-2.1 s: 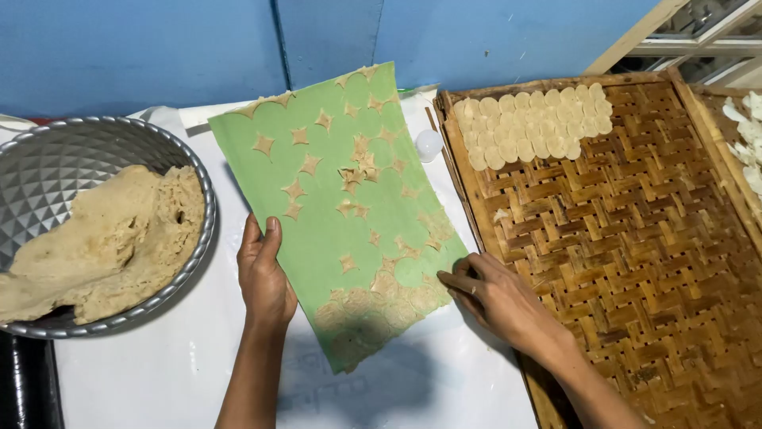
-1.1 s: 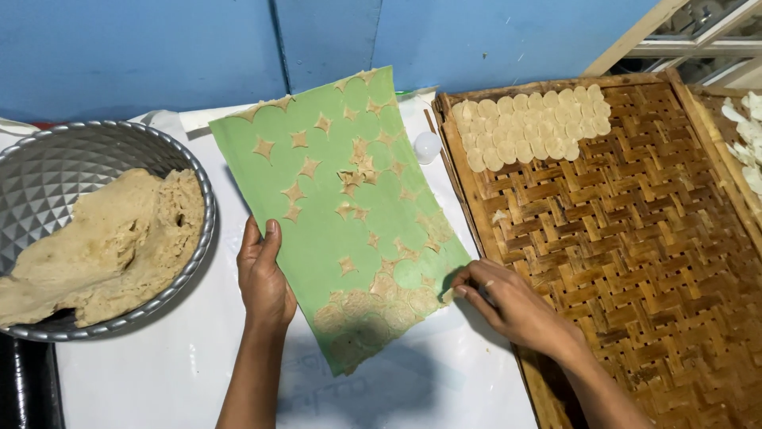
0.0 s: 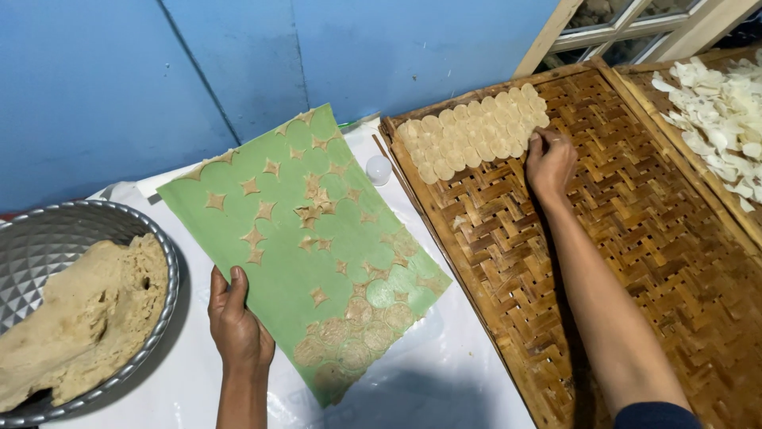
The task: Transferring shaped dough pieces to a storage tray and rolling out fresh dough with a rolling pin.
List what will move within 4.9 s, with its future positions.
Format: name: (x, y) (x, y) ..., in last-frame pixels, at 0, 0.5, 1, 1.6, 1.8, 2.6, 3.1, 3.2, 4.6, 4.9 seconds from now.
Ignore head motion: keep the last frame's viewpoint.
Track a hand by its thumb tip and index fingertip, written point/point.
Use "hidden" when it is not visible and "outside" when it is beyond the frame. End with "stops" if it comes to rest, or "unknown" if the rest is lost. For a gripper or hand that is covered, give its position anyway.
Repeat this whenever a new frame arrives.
green plastic sheet: (310, 244) (303, 256) (308, 258) (309, 257) (309, 258) (307, 243) (308, 237) (309, 237) (345, 208) (349, 211)
round dough piece: (405, 247) (405, 247) (405, 247) (405, 247) (409, 252) (477, 191) (534, 132) (534, 133) (548, 129) (548, 129)
left hand: (237, 272)/(240, 247) (234, 280)/(229, 256) (238, 279)/(235, 258) (239, 278)/(236, 255) (239, 278)/(234, 255) (235, 271)/(237, 245) (237, 266)/(240, 244) (237, 265)/(240, 241) (268, 233)/(287, 220) (273, 235)/(295, 228)
right hand: (537, 141)/(537, 131) (423, 255)/(418, 248) (415, 253)/(415, 248) (415, 253)/(415, 252) (416, 255)/(414, 253) (490, 190)/(486, 187) (541, 134)/(541, 130) (540, 134)/(541, 128) (444, 289)/(441, 276) (438, 290)/(443, 286)

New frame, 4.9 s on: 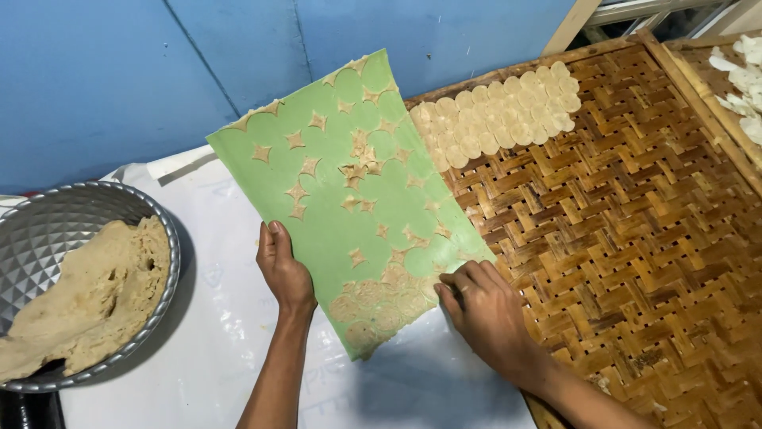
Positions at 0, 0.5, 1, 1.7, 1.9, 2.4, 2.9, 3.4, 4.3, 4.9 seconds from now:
green plastic sheet: (352, 203) (350, 205) (349, 205) (348, 205) (349, 204) (356, 203) (359, 206) (357, 211) (367, 217) (339, 217)
round dough piece: (432, 287) (426, 295) (515, 197) (550, 125) (551, 124) (579, 121) stops
round dough piece: hidden hidden hidden hidden hidden hidden hidden (397, 285) (403, 263) (407, 248)
left hand: (274, 224)/(297, 217) (274, 222)/(297, 217) (274, 219)/(296, 222) (272, 218)/(293, 207) (273, 218)/(292, 206) (275, 219)/(291, 203) (278, 225)/(302, 234) (281, 227)/(304, 214) (283, 225)/(307, 212) (252, 221)/(257, 201)
right hand: (440, 286)/(445, 283) (442, 300)/(440, 291) (523, 199)/(520, 198) (565, 124)/(563, 119) (566, 126)/(565, 118) (488, 198)/(484, 186) (399, 290)/(394, 273) (418, 254)/(418, 245) (393, 287)/(395, 281) (422, 244)/(417, 236)

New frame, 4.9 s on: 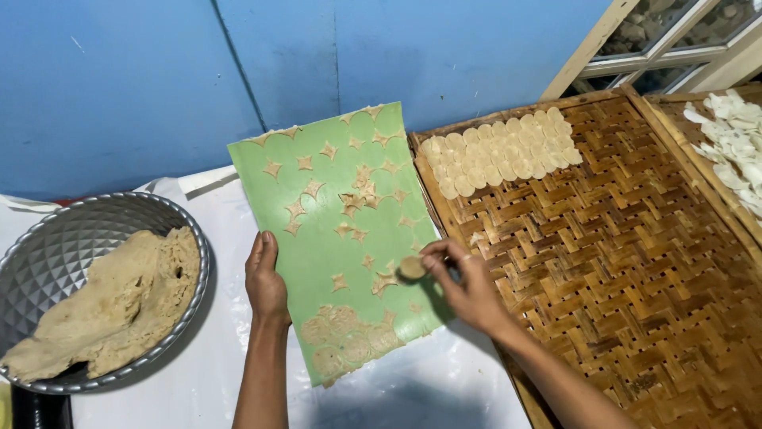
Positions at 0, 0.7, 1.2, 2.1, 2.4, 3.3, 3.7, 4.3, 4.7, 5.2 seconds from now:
round dough piece: (412, 267) (453, 205) stops
round dough piece: hidden hidden (381, 333) (381, 333) (381, 333) (381, 333) (382, 334) (392, 310) (431, 263) (463, 204)
left hand: (267, 236)/(272, 217) (266, 240)/(274, 222) (262, 242)/(269, 222) (259, 244)/(282, 253) (258, 245)/(282, 250) (260, 244)/(283, 249) (258, 245)/(284, 243) (259, 244)/(283, 234) (262, 243)/(268, 224) (266, 245)/(273, 225)
right hand: (425, 264)/(421, 256) (461, 198)/(461, 196) (408, 290)/(405, 284) (378, 334)/(380, 320) (383, 335)/(384, 333) (384, 359)/(384, 322) (388, 333)/(387, 330) (403, 307)/(403, 299) (444, 258)/(438, 252) (471, 201)/(468, 196)

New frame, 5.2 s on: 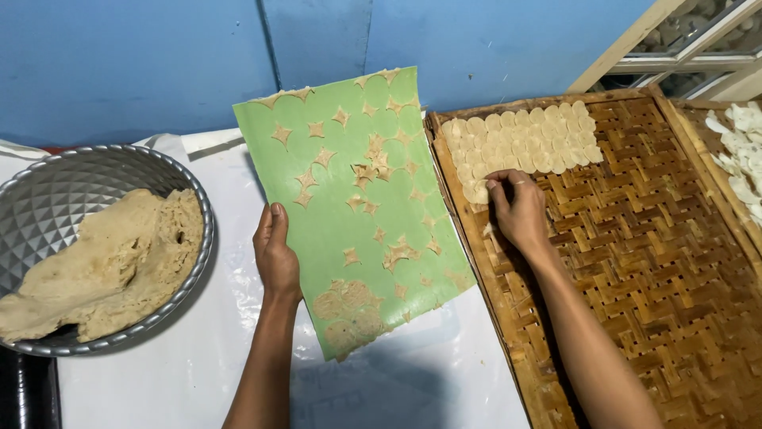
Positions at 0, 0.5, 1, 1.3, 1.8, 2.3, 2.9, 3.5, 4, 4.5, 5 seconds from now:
round dough piece: hidden (351, 295) (351, 295) (345, 296) (396, 259) (499, 188) stops
round dough piece: hidden hidden hidden hidden hidden (328, 306) (328, 306) (316, 315) (305, 325) (391, 247) (504, 198)
left hand: (276, 212)/(283, 192) (275, 211)/(284, 194) (271, 210)/(298, 212) (273, 209)/(300, 217) (274, 208)/(283, 188) (276, 208)/(288, 190) (283, 211)/(293, 191) (265, 215)/(289, 227) (263, 215)/(282, 236) (273, 217)/(285, 200) (268, 216)/(282, 201)
right hand: (489, 188)/(487, 183) (481, 199)/(483, 183) (352, 298)/(348, 281) (355, 297)/(357, 294) (405, 264)/(405, 258) (507, 188)/(510, 187) (490, 206)/(493, 195) (327, 317)/(306, 298) (309, 324)/(312, 317) (404, 255)/(405, 246) (512, 199)/(515, 198)

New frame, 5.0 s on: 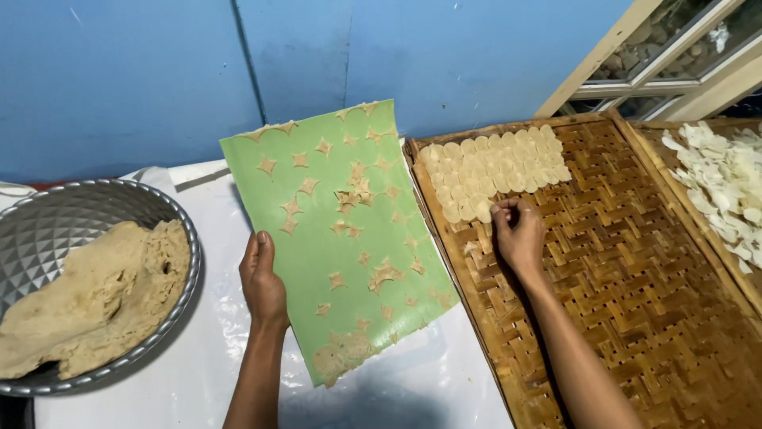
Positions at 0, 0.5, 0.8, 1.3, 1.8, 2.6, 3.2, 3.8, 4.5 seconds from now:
green plastic sheet: (341, 235) (344, 232) (331, 220) (331, 220) (330, 221) (332, 220) (328, 218) (326, 219) (332, 224)
round dough piece: (486, 211) (497, 198) stops
round dough piece: hidden hidden (356, 333) (356, 333) (353, 335) (444, 250) (513, 189) stops
left hand: (261, 239)/(274, 225) (264, 235)/(279, 222) (251, 232)/(265, 218) (250, 235)/(272, 219) (249, 237)/(271, 220) (254, 235)/(268, 223) (250, 228)/(269, 219) (249, 229)/(266, 217) (255, 232)/(272, 224)
right hand: (494, 211)/(497, 210) (511, 202)/(511, 194) (453, 238)/(453, 229) (364, 336)/(349, 320) (356, 336)/(360, 337) (448, 260)/(447, 251) (512, 189)/(514, 185) (495, 213)/(504, 209) (511, 216)/(515, 216)

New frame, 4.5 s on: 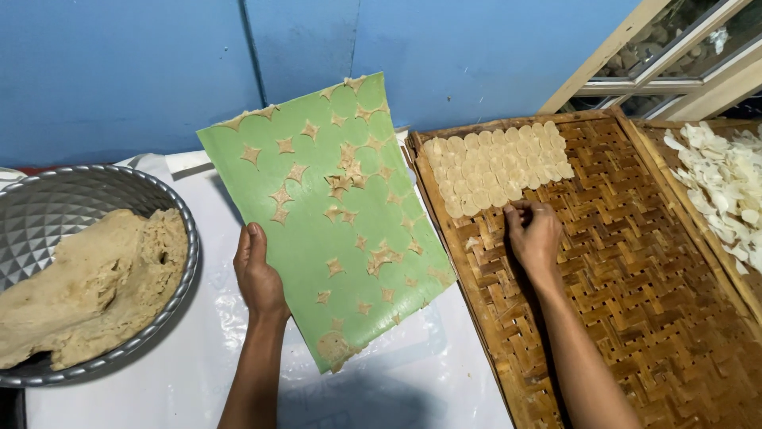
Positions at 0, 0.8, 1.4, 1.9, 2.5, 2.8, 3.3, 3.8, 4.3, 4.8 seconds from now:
green plastic sheet: (330, 218) (332, 221) (331, 213) (331, 215) (332, 216) (332, 218) (330, 214) (338, 213) (295, 301) (324, 301)
small white round cutter: hidden hidden hidden hidden hidden hidden hidden hidden (404, 201) (427, 219)
round dough piece: (332, 347) (332, 347) (332, 347) (323, 348) (319, 359) (383, 283) (525, 194) (531, 196) stops
left hand: (250, 225)/(268, 218) (251, 231)/(268, 221) (244, 229)/(273, 237) (245, 230)/(274, 236) (247, 231)/(276, 236) (248, 230)/(262, 216) (252, 227)/(266, 214) (259, 219)/(277, 209) (182, 301)/(209, 280) (230, 279)/(233, 267)
right hand: (511, 213)/(515, 213) (420, 232)/(419, 226) (339, 351)/(322, 334) (324, 346)/(326, 342) (325, 359)/(329, 357) (404, 283)/(399, 276) (535, 193)/(537, 194) (545, 191)/(548, 184) (424, 220)/(427, 187) (419, 231)/(435, 193)

